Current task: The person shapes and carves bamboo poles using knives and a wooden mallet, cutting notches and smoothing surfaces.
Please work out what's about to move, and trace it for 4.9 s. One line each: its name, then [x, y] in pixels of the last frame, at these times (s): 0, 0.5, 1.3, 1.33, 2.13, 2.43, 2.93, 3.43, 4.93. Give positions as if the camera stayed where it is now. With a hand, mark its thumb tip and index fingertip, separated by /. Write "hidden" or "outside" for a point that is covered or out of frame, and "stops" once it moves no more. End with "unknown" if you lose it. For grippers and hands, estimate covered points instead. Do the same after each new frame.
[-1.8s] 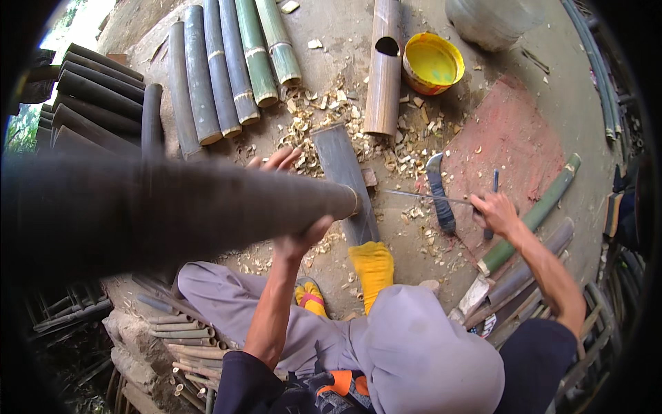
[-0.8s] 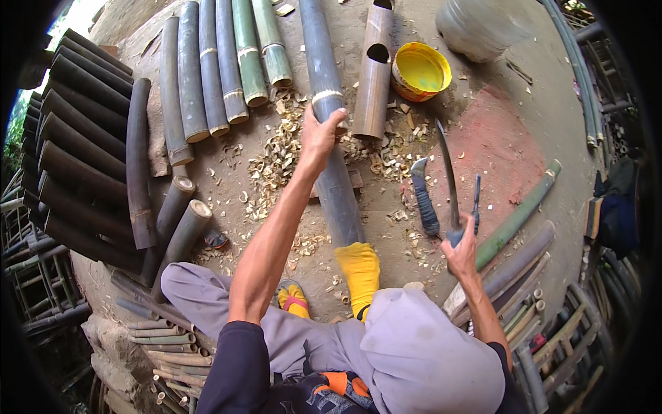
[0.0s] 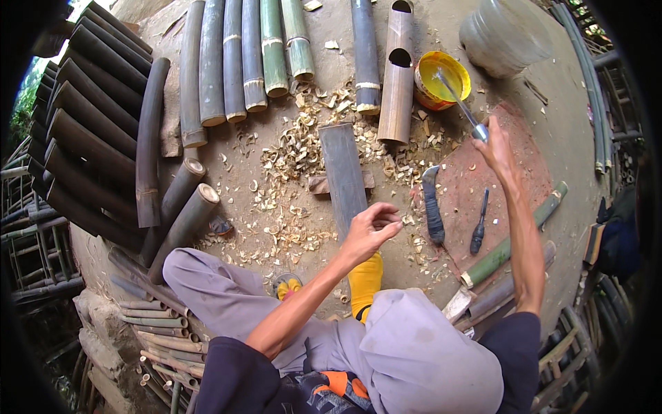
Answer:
long-bladed machete: [462, 106] [369, 162] [301, 187] [302, 188] [305, 187] [303, 185] [305, 186] [299, 192] [303, 229]
wooden log mallet: [414, 292] [414, 292] [418, 232] [416, 227] [392, 197] [414, 124] [397, 123] [361, 195] [388, 228]
left hand: [400, 224]/[396, 210] [385, 215]/[375, 203] [270, 201]/[256, 205] [270, 199]/[257, 203] [274, 196]/[261, 197] [277, 192]/[262, 194] [279, 194]/[267, 193] [279, 200]/[269, 198] [261, 232]/[260, 227]
right hand: [476, 139]/[484, 129] [432, 296]/[452, 285] [407, 259]/[428, 224] [403, 255]/[427, 217] [386, 221]/[405, 163] [372, 190]/[406, 125] [372, 176]/[393, 113] [366, 218]/[369, 166] [386, 262]/[407, 225]

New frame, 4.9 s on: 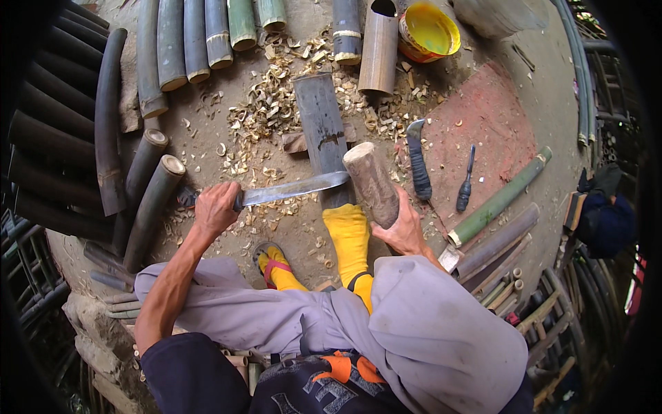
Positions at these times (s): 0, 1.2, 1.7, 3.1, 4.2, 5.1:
long-bladed machete: [281, 191] [283, 180] [279, 179] [276, 147] [269, 148] [272, 155]
wooden log mallet: [374, 186] [361, 188] [318, 266] [381, 158] [344, 77] [347, 139]
left hand: [235, 198]/[233, 193] [230, 186]/[235, 179] [231, 183]/[234, 178] [226, 167]/[221, 159] [228, 169]/[227, 159] [229, 176]/[233, 158]
right hand: [375, 223]/[395, 182] [383, 210]/[359, 185] [364, 240]/[337, 226] [378, 186]/[400, 129] [360, 122]/[364, 35] [359, 167]/[351, 103]

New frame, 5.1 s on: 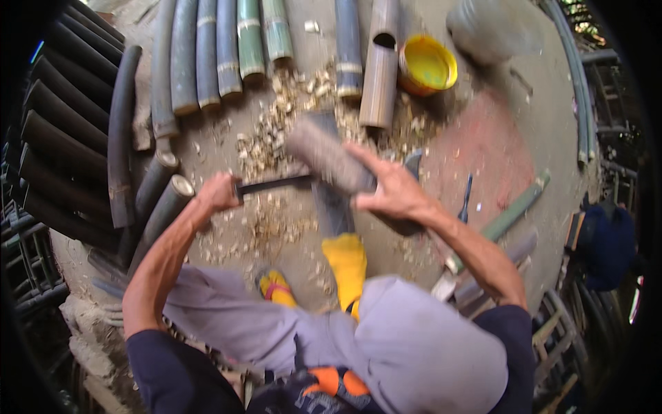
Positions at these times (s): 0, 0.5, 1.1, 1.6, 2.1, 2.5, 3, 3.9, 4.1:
long-bladed machete: [277, 183] [285, 192] [287, 218] [287, 209] [286, 208] [287, 204] [221, 120] [280, 177] [279, 177]
wooden log mallet: [346, 174] [379, 187] [405, 212] [363, 226] [348, 300] [355, 216] [411, 182] [376, 192] [374, 191]
left hand: [236, 201]/[240, 184] [253, 224]/[249, 219] [242, 221]/[240, 213] [238, 212]/[239, 202] [238, 209]/[241, 201] [240, 210]/[241, 202] [224, 173]/[222, 168] [237, 197]/[232, 187] [236, 197]/[233, 187]
right hand: [357, 201]/[351, 140] [372, 214]/[391, 167] [393, 236]/[418, 201] [382, 244]/[362, 217] [370, 250]/[354, 241] [374, 237]/[360, 209] [398, 213]/[425, 172] [373, 217]/[396, 163] [373, 218]/[394, 163]

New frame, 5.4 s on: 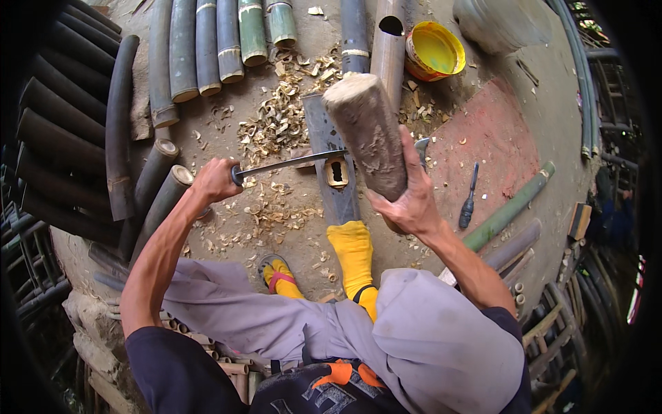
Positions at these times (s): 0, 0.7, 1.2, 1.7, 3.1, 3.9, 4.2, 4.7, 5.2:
long-bladed machete: [279, 165] [281, 165] [284, 171] [282, 172] [283, 205] [290, 195] [290, 193] [233, 93] [293, 169]
wooden log mallet: [374, 145] [351, 99] [388, 68] [358, 170] [373, 221] [356, 284] [352, 273] [401, 166] [411, 163]
left hand: [237, 184]/[233, 176] [238, 188]/[234, 181] [239, 190]/[237, 184] [239, 194]/[236, 187] [238, 210]/[239, 203] [238, 200]/[241, 192] [238, 198]/[241, 189] [231, 152]/[229, 145] [250, 193]/[244, 185]
right hand: [372, 195]/[392, 129] [363, 155]/[377, 68] [356, 139]/[388, 52] [373, 202]/[371, 141] [388, 250]/[398, 210] [376, 235]/[358, 221] [376, 235]/[361, 219] [403, 203]/[419, 163] [403, 199]/[425, 142]

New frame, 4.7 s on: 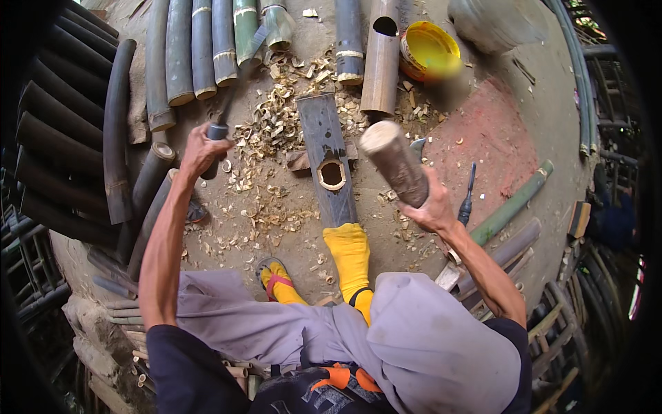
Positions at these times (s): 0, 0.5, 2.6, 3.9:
long-bladed machete: [230, 95] [290, 171] [260, 137] [463, 165]
wooden log mallet: [398, 168] [408, 164] [383, 195] [383, 232]
left hand: [228, 154]/[226, 148] [247, 195]/[241, 188] [276, 189]/[271, 189] [300, 181]/[282, 162]
right hand: [400, 205]/[417, 165] [400, 201]/[422, 143] [377, 224]/[403, 181] [436, 202]/[450, 189]

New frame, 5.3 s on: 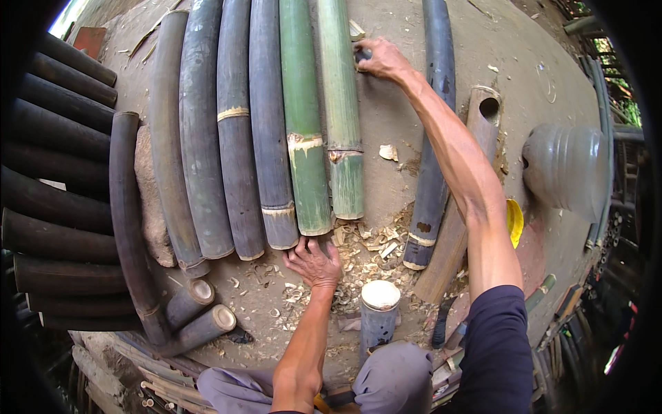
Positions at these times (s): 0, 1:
small bamboo offcut chips: [362, 57] [495, 164]
right hand: [364, 61]/[364, 51] [482, 157]/[493, 136]

